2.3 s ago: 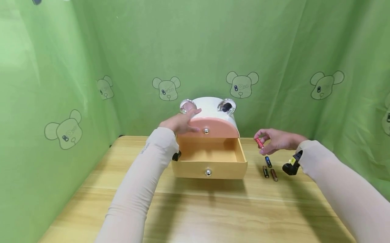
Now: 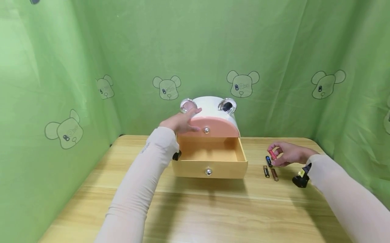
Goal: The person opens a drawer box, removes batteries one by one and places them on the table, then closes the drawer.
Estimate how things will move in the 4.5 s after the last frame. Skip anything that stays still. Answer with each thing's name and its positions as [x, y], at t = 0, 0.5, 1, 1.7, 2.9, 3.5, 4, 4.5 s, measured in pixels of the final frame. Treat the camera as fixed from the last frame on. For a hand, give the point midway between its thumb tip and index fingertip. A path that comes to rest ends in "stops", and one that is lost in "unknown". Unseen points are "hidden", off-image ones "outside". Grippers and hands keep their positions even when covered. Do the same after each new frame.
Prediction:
red battery: [272, 155] [276, 158] [278, 162] [282, 169] [284, 173] stops
right hand: [278, 157] [281, 161] [284, 165] [288, 172] [291, 176] [291, 175] [291, 176] [290, 163]

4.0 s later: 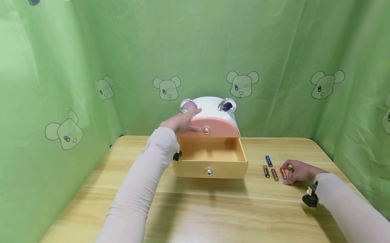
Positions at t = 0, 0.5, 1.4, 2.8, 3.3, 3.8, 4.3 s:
yellow drawer: [210, 160] [210, 160] [210, 160] [209, 155] [208, 149] [208, 147] [209, 146]
right hand: [291, 176] [290, 163] [238, 185] [217, 163] [216, 155] [217, 150] [217, 148]

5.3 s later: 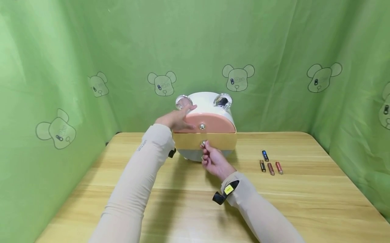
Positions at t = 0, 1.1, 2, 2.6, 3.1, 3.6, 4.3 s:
grey drawer: [197, 155] [203, 154] [204, 154] [204, 155] [205, 159] [206, 164] [206, 167]
right hand: [213, 143] [212, 157] [211, 157] [212, 159] [212, 165] [212, 175] [213, 182]

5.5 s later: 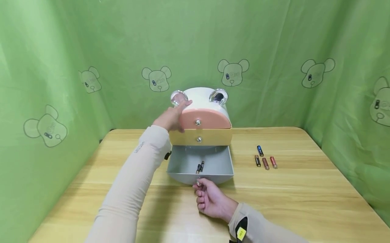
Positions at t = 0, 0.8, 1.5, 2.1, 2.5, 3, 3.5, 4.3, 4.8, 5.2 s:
right hand: [205, 182] [197, 172] [199, 152] [205, 153] [208, 158] [209, 160] [210, 161] [209, 164] stops

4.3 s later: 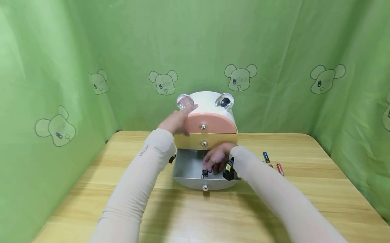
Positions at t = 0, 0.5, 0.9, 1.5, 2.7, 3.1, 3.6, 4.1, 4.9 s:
black battery: [207, 173] [207, 173] [207, 173] [208, 174] [209, 175] [210, 173] [210, 170] [213, 166] [219, 164]
right hand: [214, 169] [213, 171] [214, 171] [215, 173] [216, 173] [217, 172] [220, 172] [222, 169] [227, 167]

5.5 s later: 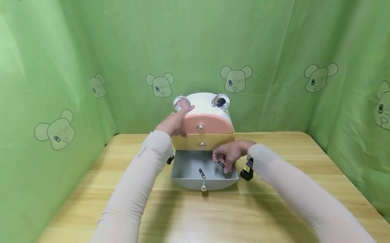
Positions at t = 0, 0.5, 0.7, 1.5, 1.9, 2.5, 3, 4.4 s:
black battery: [221, 163] [225, 163] [227, 163] [235, 162] [238, 161] [245, 161] [249, 158] [253, 157]
right hand: [230, 167] [234, 165] [236, 165] [245, 164] [248, 164] [255, 163] [257, 161] [258, 157]

